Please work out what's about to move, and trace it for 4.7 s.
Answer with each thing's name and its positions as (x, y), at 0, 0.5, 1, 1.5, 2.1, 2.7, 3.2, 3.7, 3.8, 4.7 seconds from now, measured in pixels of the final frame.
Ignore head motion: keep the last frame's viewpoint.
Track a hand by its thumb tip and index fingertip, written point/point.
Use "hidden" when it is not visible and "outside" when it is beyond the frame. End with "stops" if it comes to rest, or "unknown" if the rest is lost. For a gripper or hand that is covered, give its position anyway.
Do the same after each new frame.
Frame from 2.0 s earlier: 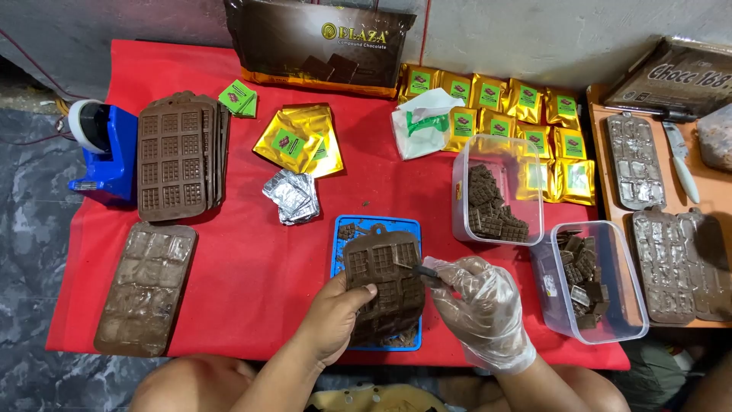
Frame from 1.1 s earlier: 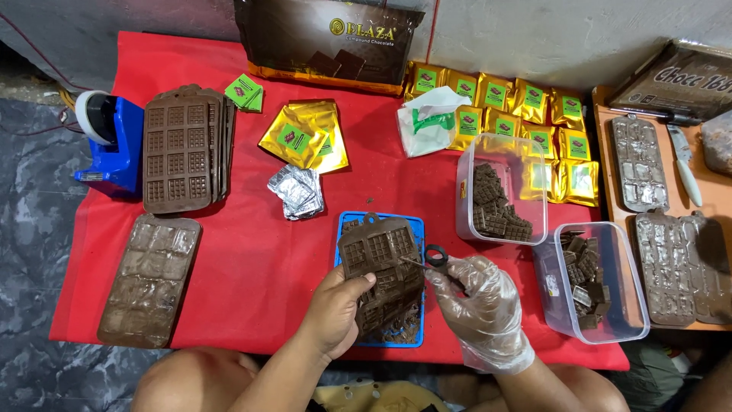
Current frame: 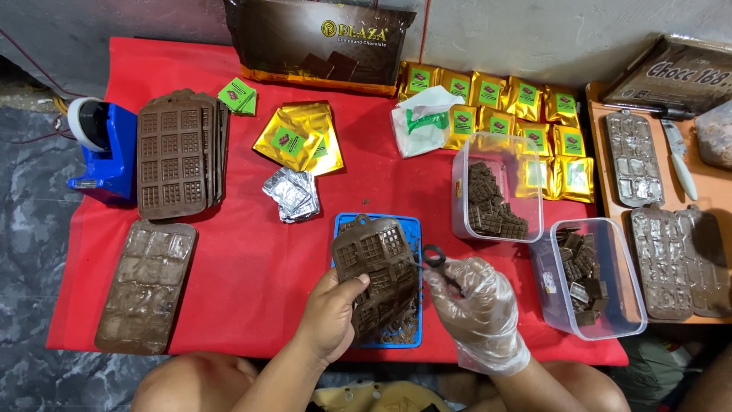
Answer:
brown silicone chocolate mold: (376, 275) (376, 273) (378, 274) (377, 275) (380, 274) (384, 278) (391, 287) stops
black-handled scissors: (433, 265) (424, 271) (417, 275) (414, 274) (416, 272) (407, 281) (410, 279) (432, 261) (435, 258) (430, 262)
left hand: (365, 275)/(375, 259) (367, 277)/(378, 259) (372, 280)/(383, 265) (374, 281)/(383, 263) (376, 281)/(384, 262) (379, 288)/(388, 270) (381, 291)/(396, 271) (382, 290)/(392, 261) stops
right hand: (433, 272)/(444, 269) (425, 276)/(436, 269) (419, 280)/(433, 279) (416, 281)/(430, 278) (418, 279)/(431, 273) (409, 288)/(421, 286) (424, 281)/(422, 268) (429, 267)/(446, 269) stops

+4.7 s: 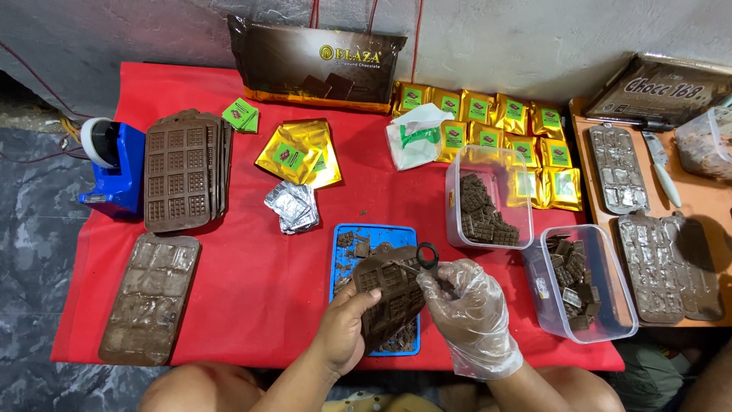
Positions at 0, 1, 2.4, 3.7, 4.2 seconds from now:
right hand: (426, 274)/(438, 274) (427, 275)/(442, 273) (420, 281)/(432, 278) (416, 284)/(426, 278) (417, 284)/(425, 280)

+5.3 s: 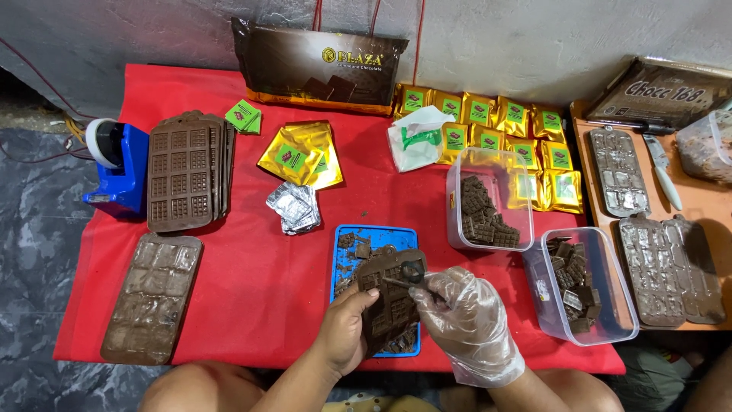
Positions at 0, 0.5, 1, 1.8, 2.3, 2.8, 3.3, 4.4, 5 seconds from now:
black-handled scissors: (412, 282) (409, 281) (401, 283) (399, 291) (397, 292) (401, 291) (400, 294) (407, 283) (399, 295)
left hand: (377, 291)/(390, 275) (381, 295)/(395, 273) (383, 298)/(397, 276) (366, 288)/(392, 275) (364, 288)/(389, 270) (368, 293)/(394, 274) (363, 293)/(387, 279) (370, 295)/(395, 273) (364, 288)/(386, 257)

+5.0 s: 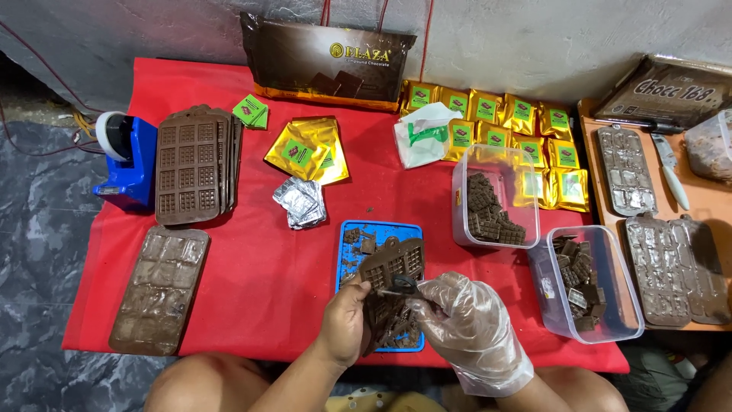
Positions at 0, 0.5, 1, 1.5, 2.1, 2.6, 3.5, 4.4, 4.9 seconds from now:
black-handled scissors: (404, 288) (441, 263) (441, 259) (443, 259) (439, 262) (441, 261) (438, 264) (438, 260) (433, 269)
left hand: (368, 282)/(391, 252) (361, 280)/(376, 276) (362, 282)/(384, 274) (359, 280)/(381, 272) (357, 277)/(386, 265) (358, 278)/(387, 264) (363, 281)/(392, 262) (368, 284)/(395, 265) (358, 280)/(377, 275)
right hand: (417, 293)/(424, 285) (441, 266)/(448, 259) (442, 263)/(447, 262) (442, 260)/(453, 263) (441, 263)/(452, 263) (446, 264)/(452, 258) (449, 268)/(458, 263) (440, 267)/(450, 261) (440, 270)/(451, 268)

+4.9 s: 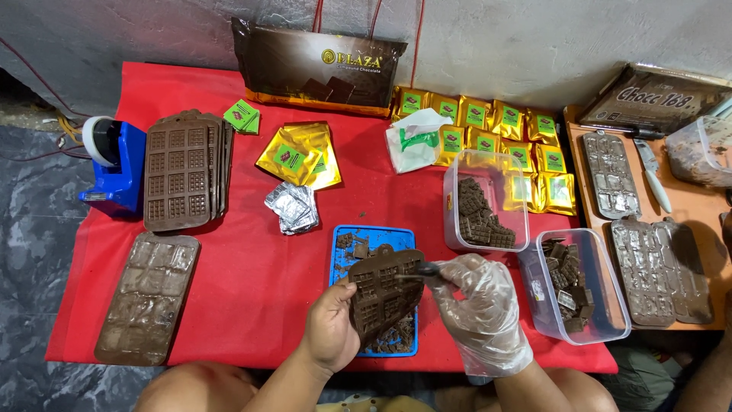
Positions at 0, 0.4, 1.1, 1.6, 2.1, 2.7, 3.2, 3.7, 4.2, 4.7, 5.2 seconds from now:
black-handled scissors: (426, 274) (425, 272) (418, 272) (420, 269) (443, 257) (431, 262) (436, 261) (435, 264) stops
left hand: (351, 285)/(369, 280) (346, 279)/(375, 266) (345, 278)/(379, 257) (341, 280)/(363, 271) (342, 280)/(360, 275) (340, 278)/(373, 263) (358, 296)/(389, 254) (358, 297)/(389, 256) stops
right hand: (432, 274)/(443, 272) (430, 274)/(440, 270) (433, 275)/(436, 271) (433, 273)/(431, 267) (441, 263)/(445, 249) (421, 274)/(430, 278) (424, 264)/(434, 287) (435, 272)/(436, 255) stops

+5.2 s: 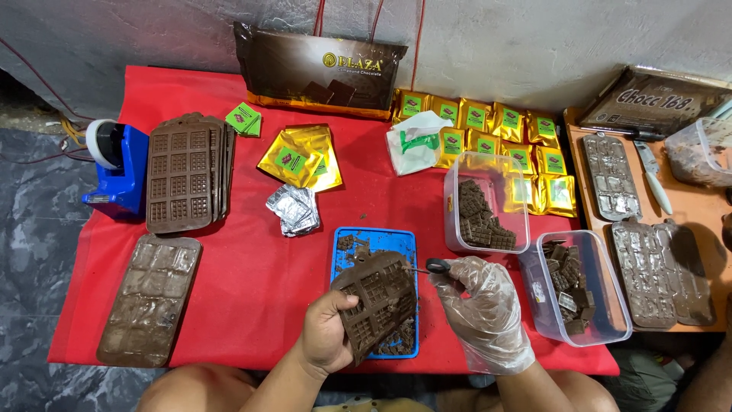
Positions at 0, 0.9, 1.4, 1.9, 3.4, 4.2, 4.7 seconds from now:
brown silicone chocolate mold: (374, 302) (369, 296) (367, 295) (368, 294) (383, 286) (378, 262) (385, 262)
black-handled scissors: (436, 269) (435, 272) (415, 285) (418, 284) (437, 267) (437, 266) (420, 275)
left hand: (357, 300)/(389, 263) (348, 293)/(380, 257) (344, 290)/(380, 260) (346, 291)/(376, 258) (360, 274)/(396, 268) (369, 283)/(379, 252) (372, 286)/(378, 254)
right hand: (435, 274)/(436, 261) (434, 277)/(432, 264) (415, 288)/(412, 280) (418, 286)/(421, 276) (424, 272)/(432, 280) (425, 270)/(431, 273) (415, 282)/(416, 265)

